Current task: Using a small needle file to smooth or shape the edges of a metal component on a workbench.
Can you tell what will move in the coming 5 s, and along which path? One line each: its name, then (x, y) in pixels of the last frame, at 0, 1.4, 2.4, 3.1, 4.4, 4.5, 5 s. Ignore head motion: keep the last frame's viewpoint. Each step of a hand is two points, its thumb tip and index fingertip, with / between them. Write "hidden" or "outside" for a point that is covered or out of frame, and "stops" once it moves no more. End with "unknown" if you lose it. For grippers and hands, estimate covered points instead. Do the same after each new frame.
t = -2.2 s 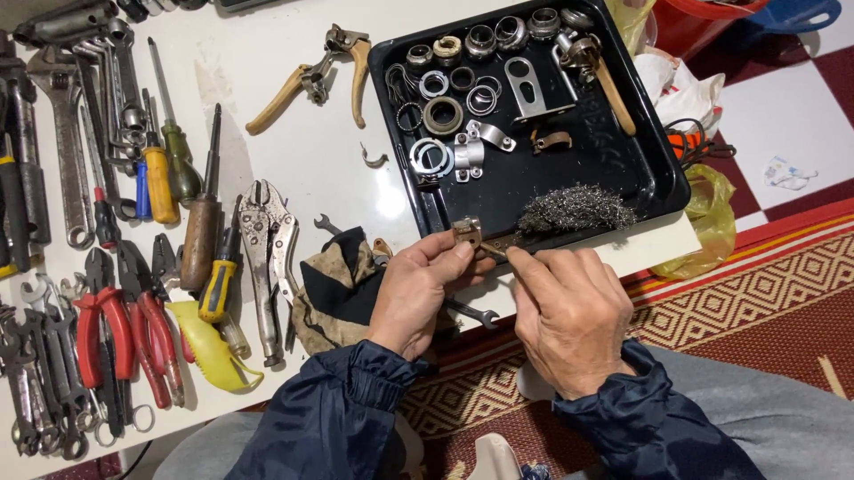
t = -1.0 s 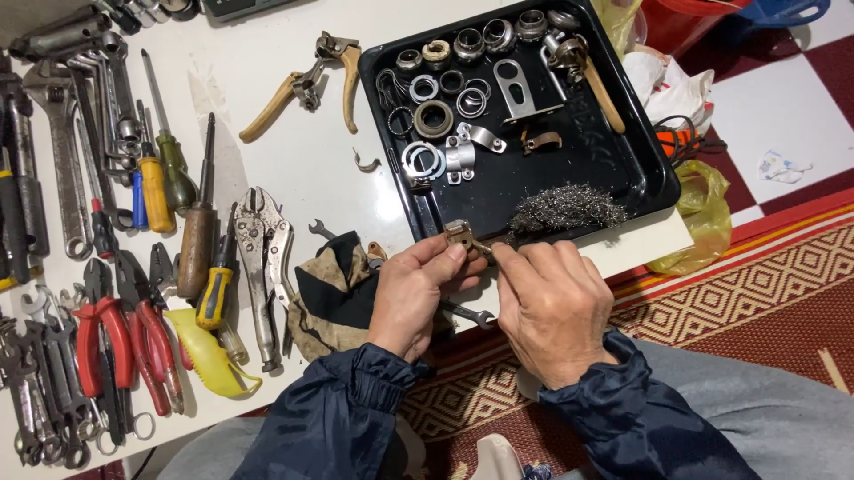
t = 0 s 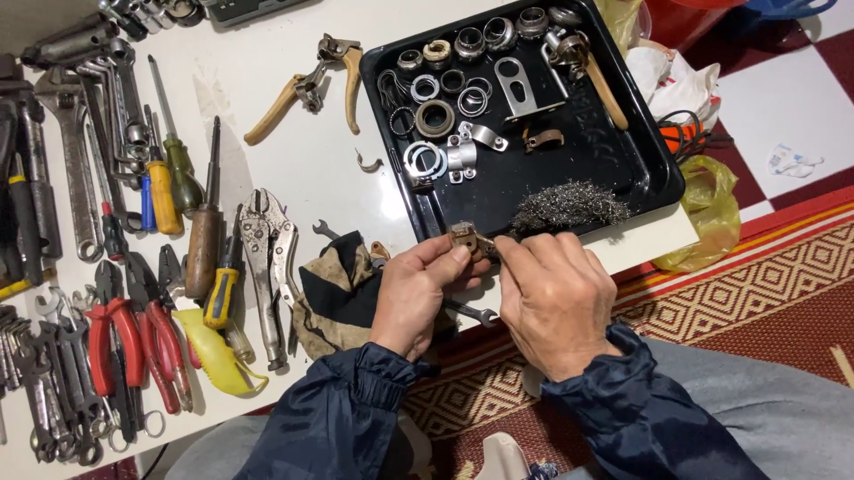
left hand: (468, 247)/(470, 237) (462, 257)/(463, 239) (466, 258)/(463, 239) (466, 263)/(471, 240) stops

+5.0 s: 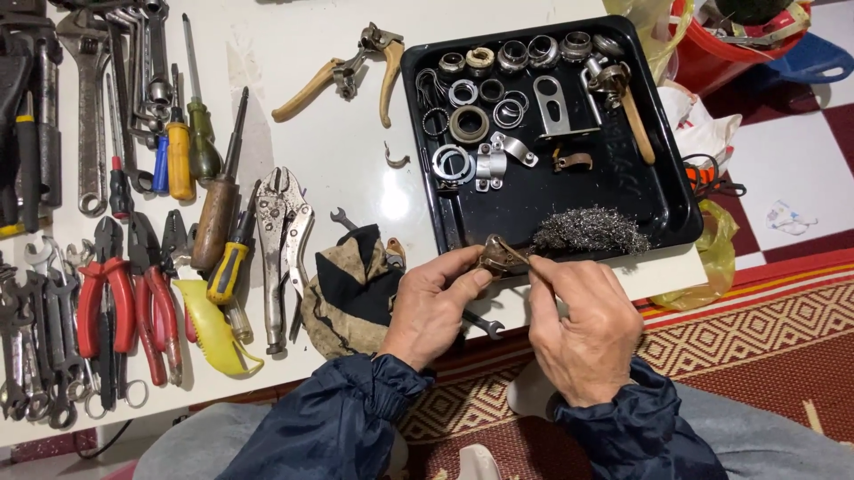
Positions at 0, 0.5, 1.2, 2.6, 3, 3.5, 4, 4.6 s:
small metal clamp bracket: (498, 256) (497, 254) (484, 248) (482, 246) (479, 248) (478, 247) (474, 249) (470, 247)
small needle file: (523, 260) (514, 263) (507, 264) (492, 265) stops
left hand: (487, 276)/(490, 251) (484, 274)/(489, 248) (480, 264)/(488, 249) (483, 257)/(481, 257) (489, 258)/(485, 258) (493, 257)/(493, 259) (481, 258)/(485, 267) (478, 255)/(484, 260)
right hand: (539, 271)/(532, 260) (532, 274)/(524, 267) (525, 275)/(517, 266) (506, 274)/(496, 262) (508, 276)/(497, 267) (509, 269)/(500, 262) (499, 280)/(503, 269) (512, 277)/(501, 271)

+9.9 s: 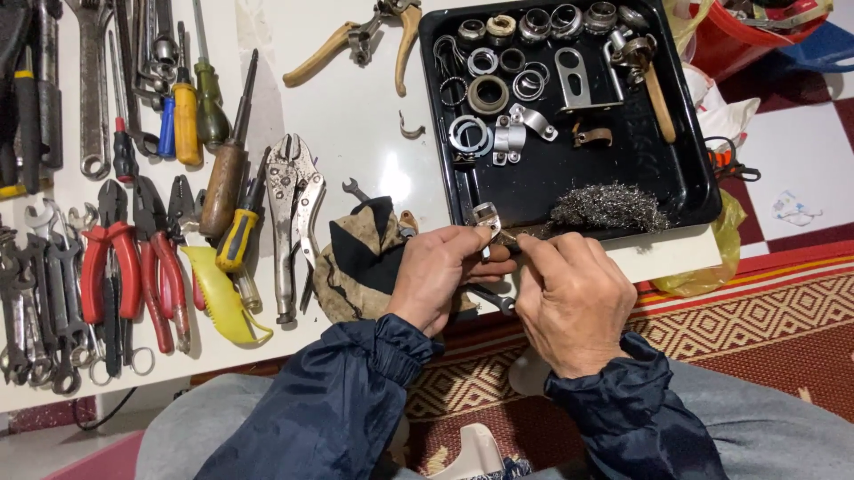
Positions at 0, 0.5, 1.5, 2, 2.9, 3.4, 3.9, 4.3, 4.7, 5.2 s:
small metal clamp bracket: (487, 224) (489, 226) (473, 212) (482, 206) (498, 218) (508, 230) (491, 212) (484, 212) (482, 215) (492, 231)
small needle file: (511, 236) (506, 249) (531, 230) (554, 234) (534, 244) (545, 240) (526, 226) (525, 231) (517, 235) (511, 238)
left hand: (488, 232)/(496, 237) (487, 235)/(496, 237) (472, 219)/(485, 224) (479, 209)/(492, 207) (487, 207)/(510, 212) (476, 207)/(494, 223) (468, 208)/(492, 199) (479, 216)/(486, 215) (488, 225)/(477, 231) (494, 229)/(503, 226)
right hand: (538, 253)/(518, 247) (532, 264)/(513, 260) (551, 245)/(540, 236) (508, 252)/(517, 234) (520, 228)/(515, 214) (514, 251)/(524, 220) (531, 237)/(527, 234) (537, 248)/(535, 242) (532, 249)/(530, 241) (517, 242)/(519, 239)

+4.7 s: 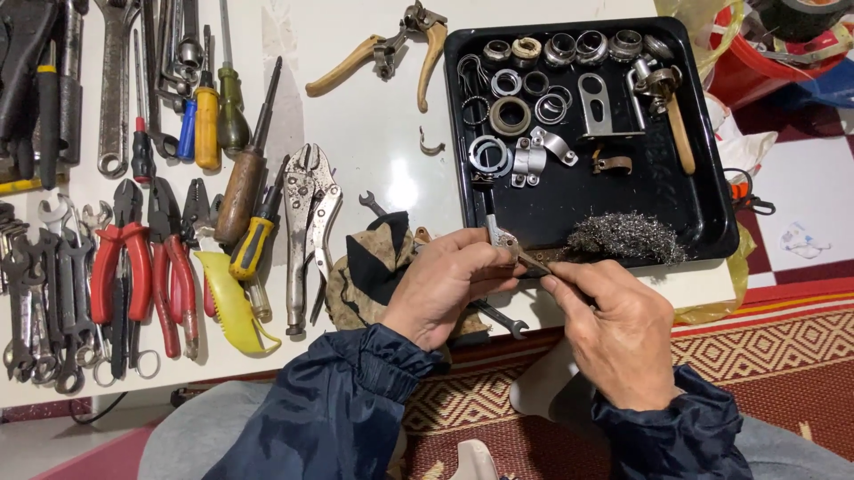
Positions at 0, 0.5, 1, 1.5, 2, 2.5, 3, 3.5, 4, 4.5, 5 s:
small metal clamp bracket: (503, 243) (510, 257) (507, 254) (505, 253) (507, 259) (521, 278) (512, 266) stops
left hand: (508, 252)/(498, 258) (513, 255)/(522, 252) (507, 251)/(509, 240) (505, 248)/(510, 239) (508, 254)/(513, 243) (525, 276)/(534, 261) (513, 258)/(526, 269) (503, 264)/(517, 261) (508, 264)/(523, 269) (507, 254)/(521, 262) (503, 255)/(519, 261)
right hand: (552, 280)/(550, 271) (537, 271)/(539, 268) (533, 262)/(534, 267) (547, 263)/(535, 264) (543, 263)/(534, 262) (550, 277)/(540, 257) (554, 274)/(553, 270) (542, 282)/(546, 285) (542, 276)/(542, 274) (540, 283)/(539, 281) (537, 285)/(535, 279)

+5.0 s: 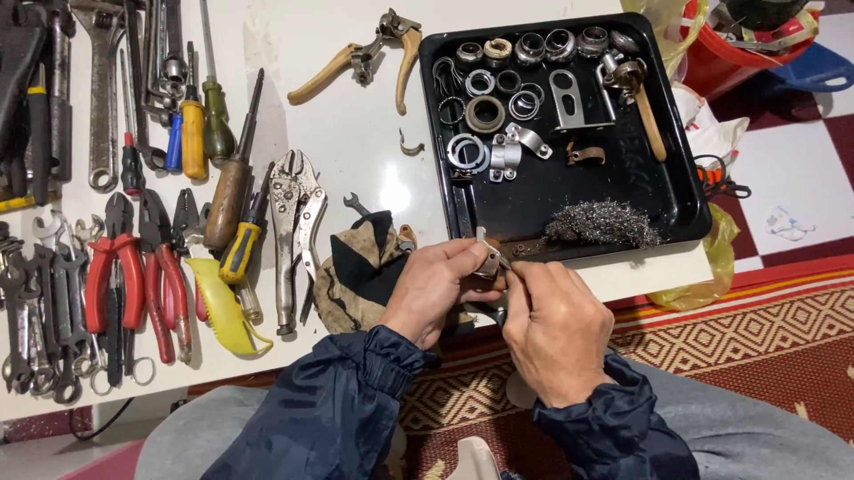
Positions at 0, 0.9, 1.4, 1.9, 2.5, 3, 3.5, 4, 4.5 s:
small metal clamp bracket: (488, 257) (489, 258) (487, 256) (492, 257) (493, 259) (492, 261) (488, 254) (481, 247) (483, 239)
small needle file: (506, 267) (506, 266) (506, 264) (508, 273) (509, 275) (507, 261) (529, 248) (523, 280) (527, 285)
left hand: (484, 249)/(500, 254) (488, 248)/(504, 254) (483, 245)/(491, 243) (493, 246)/(504, 255) (493, 247)/(502, 254) (493, 249)/(504, 260) (475, 245)/(492, 245) (470, 239)/(491, 237) (467, 234)/(497, 228)
right hand: (516, 275)/(514, 269) (517, 270)/(513, 269) (512, 269)/(510, 267) (517, 275)/(519, 281) (519, 278)/(520, 284) (517, 264)/(517, 269) (549, 264)/(549, 259) (532, 297)/(533, 283) (526, 300)/(531, 296)

